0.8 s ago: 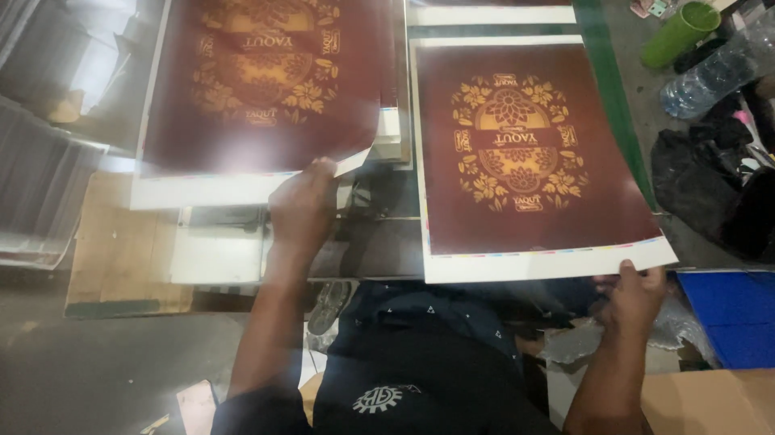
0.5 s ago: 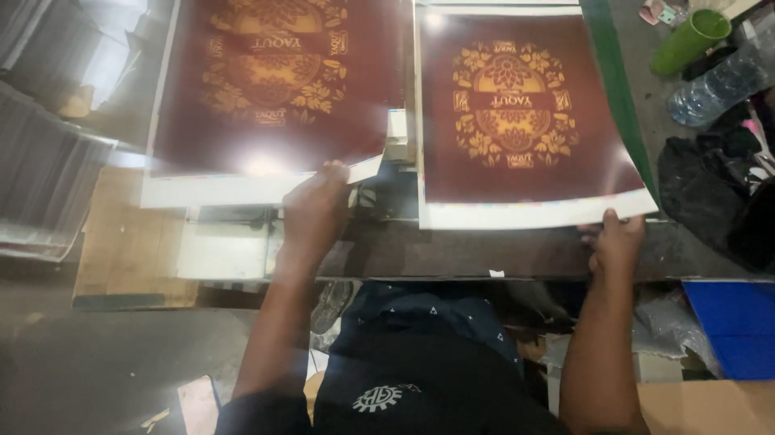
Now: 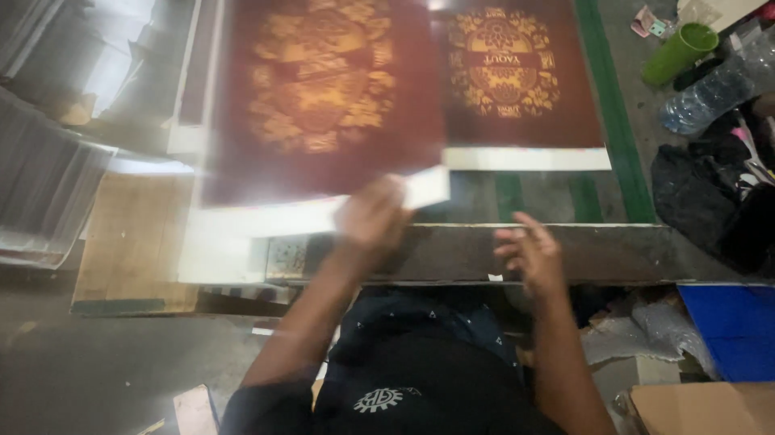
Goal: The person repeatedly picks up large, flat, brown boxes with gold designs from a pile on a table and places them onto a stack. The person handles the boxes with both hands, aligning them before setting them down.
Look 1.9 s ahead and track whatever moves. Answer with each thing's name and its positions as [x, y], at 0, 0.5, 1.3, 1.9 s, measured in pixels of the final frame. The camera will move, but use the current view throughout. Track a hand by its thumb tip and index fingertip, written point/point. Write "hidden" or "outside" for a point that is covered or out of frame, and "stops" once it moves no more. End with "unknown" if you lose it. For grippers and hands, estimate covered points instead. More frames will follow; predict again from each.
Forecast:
maroon sheet with gold design: [325, 87] [439, 108] [538, 180] [516, 100]
maroon sheet with gold design: [194, 66] [194, 66] [194, 66] [298, 47]
left hand: [407, 205]/[402, 188] [438, 214]/[432, 190] [341, 151]/[332, 144] [321, 145]/[322, 143]
right hand: [518, 231]/[517, 214] [553, 236]/[559, 221] [653, 286]/[657, 274] [609, 185]/[610, 180]

